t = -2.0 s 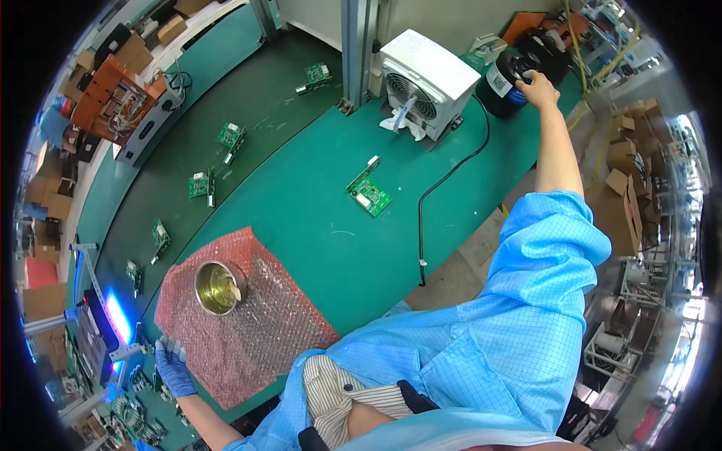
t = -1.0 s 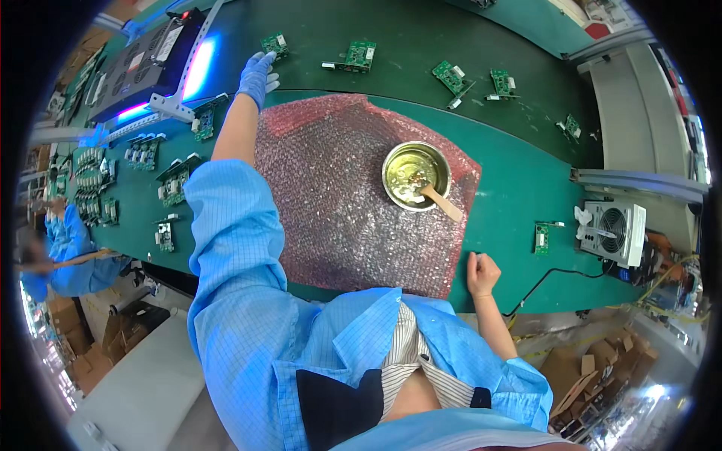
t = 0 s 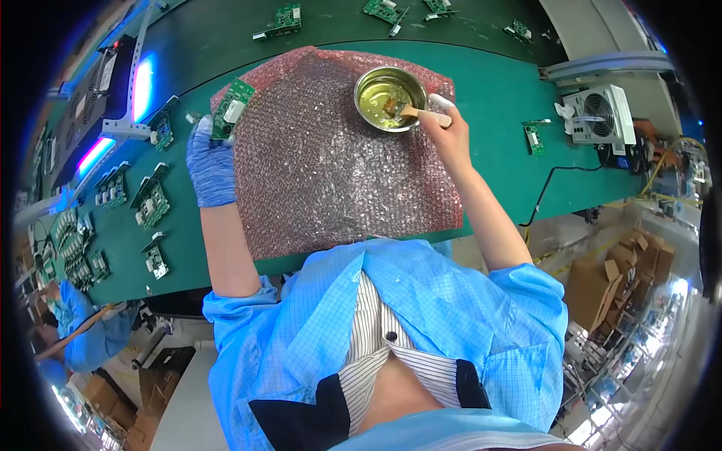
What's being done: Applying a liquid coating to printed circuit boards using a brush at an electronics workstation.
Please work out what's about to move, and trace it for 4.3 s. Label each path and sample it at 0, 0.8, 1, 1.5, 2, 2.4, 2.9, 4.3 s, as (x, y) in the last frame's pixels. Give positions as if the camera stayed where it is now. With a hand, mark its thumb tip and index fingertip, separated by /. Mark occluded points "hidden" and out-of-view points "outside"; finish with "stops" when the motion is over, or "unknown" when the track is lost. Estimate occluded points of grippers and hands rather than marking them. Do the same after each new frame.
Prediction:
wooden-handled brush with orange bristles: (417, 114) (452, 102) (455, 109) (436, 108) (455, 109) (442, 109) (464, 111) (415, 138)
green circuit board: (230, 109) (294, 133) (285, 153) (283, 164) (303, 164) (313, 162) (308, 166) (338, 148)
left hand: (203, 122)/(203, 115) (260, 141)/(276, 135) (252, 164)/(265, 158) (252, 173)/(265, 167) (271, 165)/(281, 161) (279, 164)/(290, 159) (275, 169)/(286, 165) (305, 130)/(314, 119)
right hand: (423, 114)/(432, 97) (454, 96)/(454, 93) (463, 98)/(462, 94) (440, 103)/(436, 98) (473, 103)/(472, 100) (450, 99)/(446, 95) (480, 104)/(479, 99) (438, 129)/(428, 115)

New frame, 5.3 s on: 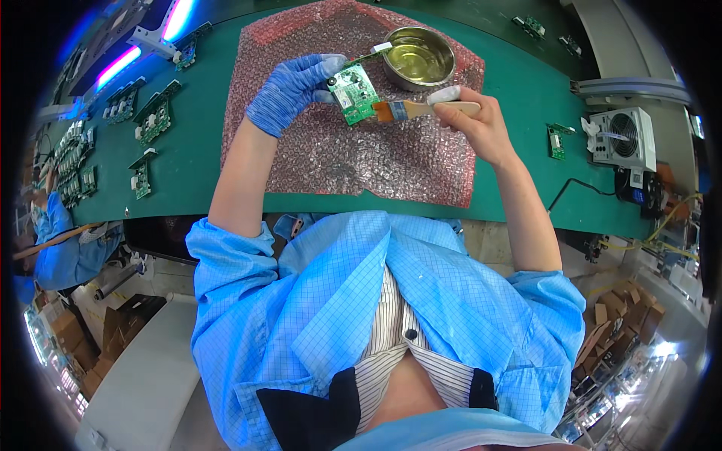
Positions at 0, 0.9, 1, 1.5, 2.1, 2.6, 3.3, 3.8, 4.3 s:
wooden-handled brush with orange bristles: (423, 109) (410, 82) (410, 103) (411, 83) (411, 83) (399, 63) (487, 59) (459, 79) (481, 84)
green circuit board: (354, 92) (355, 84) (350, 83) (345, 57) (339, 43) (302, 13) outside (212, 1) (212, 1)
green circuit board: hidden hidden hidden hidden hidden outside outside outside (314, 44)
left hand: (334, 63)/(344, 60) (335, 61)/(339, 51) (327, 61)/(333, 51) (319, 50)/(315, 42) (313, 38)/(307, 33) (271, 11)/(269, 12) outside/(241, 1) outside (282, 38)/(286, 37)
right hand: (438, 109)/(433, 100) (423, 82)/(419, 75) (424, 98)/(418, 92) (427, 83)/(424, 81) (427, 81)/(424, 79) (420, 63)/(417, 60) (505, 72)/(504, 69) (480, 79)/(477, 78) (501, 84)/(498, 83)

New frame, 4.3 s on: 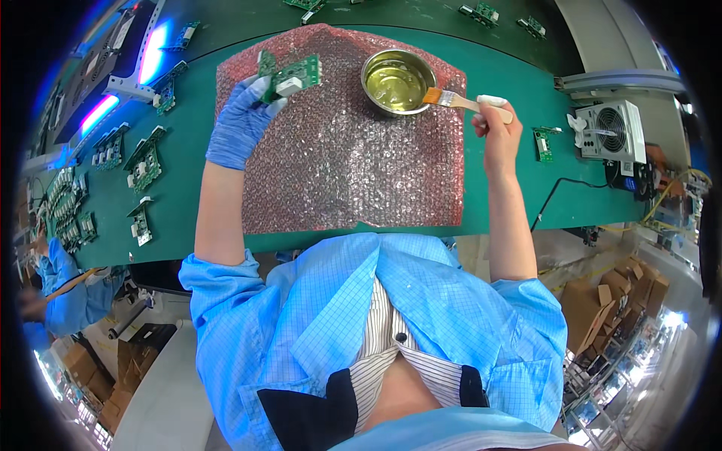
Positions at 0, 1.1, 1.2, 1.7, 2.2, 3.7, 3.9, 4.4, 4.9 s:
wooden-handled brush with orange bristles: (464, 104) (411, 123) (412, 138) (383, 130) (389, 137) (407, 114) (432, 106) (444, 95) (437, 96)
green circuit board: (292, 77) (358, 125) (353, 123) (355, 112) (348, 111) (305, 47) (239, 28) (192, 34) (192, 34)
left hand: (258, 79)/(262, 76) (340, 97)/(346, 92) (337, 95)/(342, 90) (337, 91)/(337, 82) (332, 89)/(333, 79) (270, 42)/(274, 35) (224, 39)/(213, 38) (266, 15)/(278, 9) (216, 24)/(212, 23)
right hand: (484, 103)/(481, 101) (432, 128)/(424, 118) (433, 141)/(425, 132) (402, 141)/(398, 130) (404, 149)/(398, 134) (428, 119)/(424, 113) (453, 116)/(449, 108) (464, 104)/(465, 99) (457, 95)/(455, 96)

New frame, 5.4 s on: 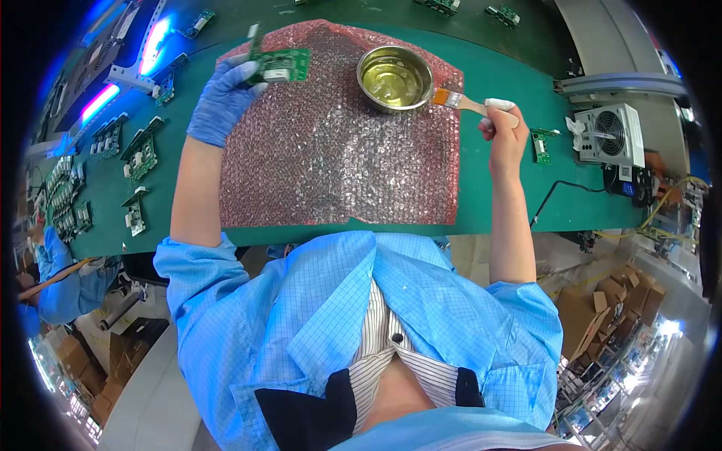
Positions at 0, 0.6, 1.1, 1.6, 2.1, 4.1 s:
wooden-handled brush with orange bristles: (470, 105) (410, 107) (414, 131) (385, 116) (389, 121) (427, 108)
green circuit board: (280, 64) (356, 128) (355, 118) (359, 117) (356, 112) hidden
left hand: (246, 65)/(252, 58) (346, 87)/(350, 82) (342, 88)/(345, 81) (341, 85)/(343, 76) (338, 83)/(340, 74) (228, 15)/(229, 14)
right hand: (492, 106)/(488, 105) (434, 120)/(424, 103) (434, 134)/(425, 128) (404, 131)/(398, 121) (411, 132)/(404, 122) (453, 115)/(450, 111)

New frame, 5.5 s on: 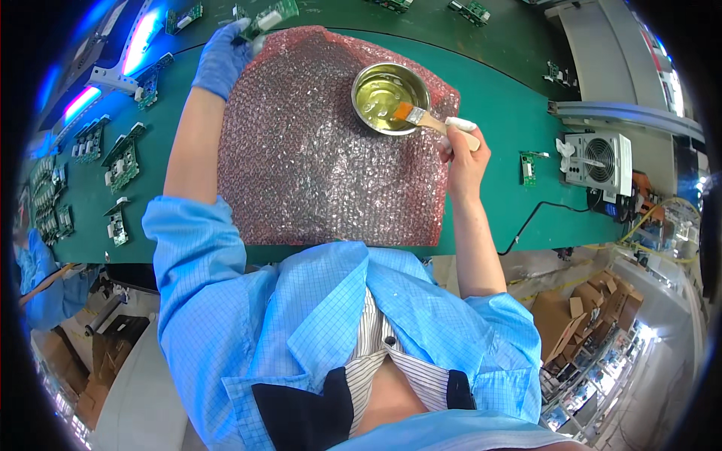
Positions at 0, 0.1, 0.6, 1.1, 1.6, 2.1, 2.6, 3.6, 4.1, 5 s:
wooden-handled brush with orange bristles: (434, 124) (444, 125) (456, 130) (414, 144) (411, 148) (416, 168) (404, 172) (412, 159) (406, 144) (430, 121)
green circuit board: (269, 19) (269, 40) (344, 112) (354, 179) (362, 184) (358, 162) (354, 155) (356, 133) (354, 109) (213, 0)
left hand: (243, 22)/(249, 23) (241, 35)/(247, 35) (310, 79)/(319, 68) (343, 118)/(351, 106) (352, 123)/(358, 110) (343, 112)/(347, 100) (339, 108)/(341, 94) (325, 98)/(328, 83) (327, 85)/(320, 72) (283, 28)/(300, 34)
right hand: (455, 126)/(450, 123) (466, 129)/(461, 125) (483, 146)/(475, 133) (442, 160)/(433, 140) (433, 159)/(425, 144) (432, 178)/(427, 165) (418, 179)/(411, 170) (435, 163)/(427, 155) (426, 150)/(419, 145) (458, 142)/(456, 125)

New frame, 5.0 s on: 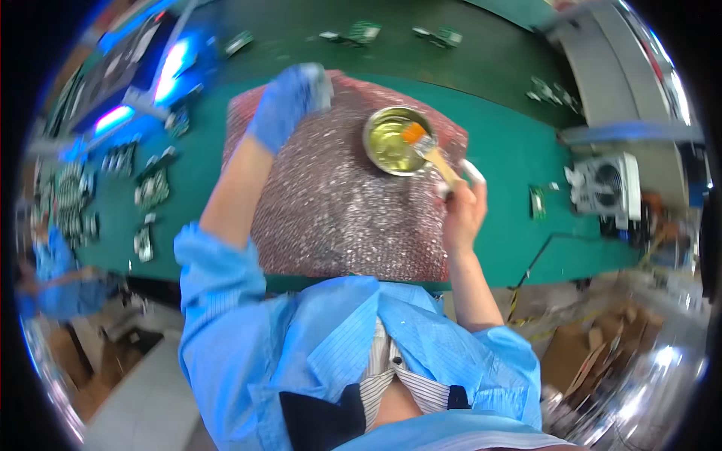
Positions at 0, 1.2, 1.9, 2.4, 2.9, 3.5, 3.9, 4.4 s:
wooden-handled brush with orange bristles: (437, 161) (427, 218) (454, 197) (453, 198) (453, 198) (452, 199) (521, 187) (627, 181)
white desktop ionizer fan: (607, 186) (607, 186) (609, 182) (609, 182) (609, 183) (602, 176) (601, 174) (624, 193)
left hand: (302, 73)/(318, 79) (431, 234)/(425, 243) (463, 212)/(452, 219) (462, 212)/(451, 220) (462, 213)/(452, 220) (460, 214)/(451, 220) (528, 201)/(516, 210) (621, 195)/(619, 188)
right hand: (463, 181)/(461, 164) (612, 210)/(602, 201) (608, 182)/(600, 181) (608, 179)/(600, 178) stops

